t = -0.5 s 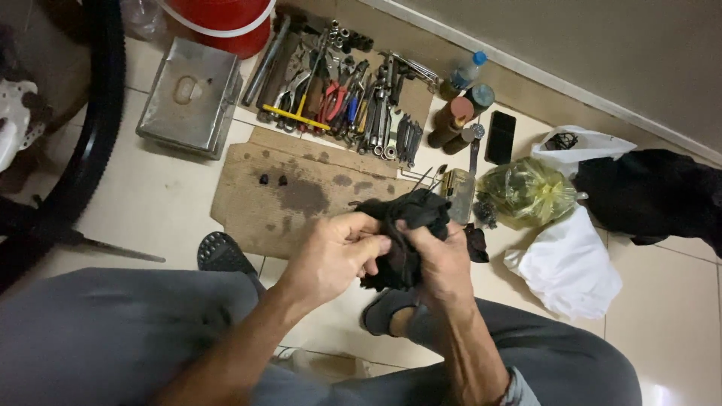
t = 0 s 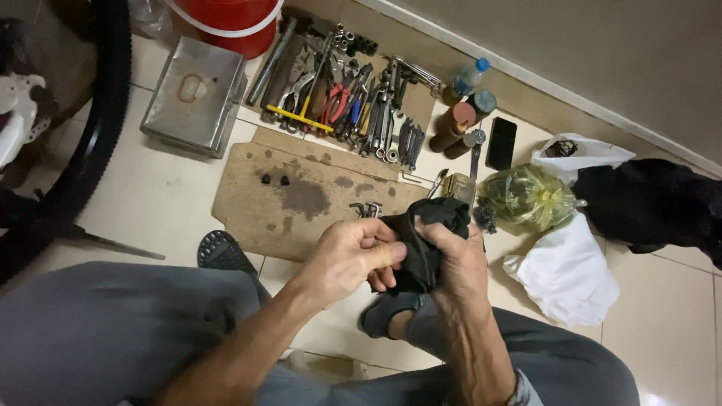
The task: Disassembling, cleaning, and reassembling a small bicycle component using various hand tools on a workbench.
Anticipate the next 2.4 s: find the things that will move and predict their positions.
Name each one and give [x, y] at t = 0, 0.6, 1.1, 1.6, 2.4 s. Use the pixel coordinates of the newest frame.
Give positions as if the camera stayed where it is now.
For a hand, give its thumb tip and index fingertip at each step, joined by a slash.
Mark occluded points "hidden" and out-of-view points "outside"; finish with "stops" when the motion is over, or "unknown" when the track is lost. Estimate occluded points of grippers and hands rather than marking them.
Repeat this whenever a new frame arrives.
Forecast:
black cloth rag: [426, 241] [434, 233] [409, 232] [417, 235] [447, 215]
metal tweezers: [407, 202] [400, 199] hidden hidden [425, 215]
left hand: [404, 247]/[401, 247] [385, 233]/[377, 220] [393, 244]/[397, 239] [404, 247]/[403, 233] [408, 253]/[401, 238]
right hand: [415, 221]/[427, 218] [438, 203]/[446, 203] [402, 217]/[414, 210] [409, 225]/[421, 226] [486, 185]/[483, 180]

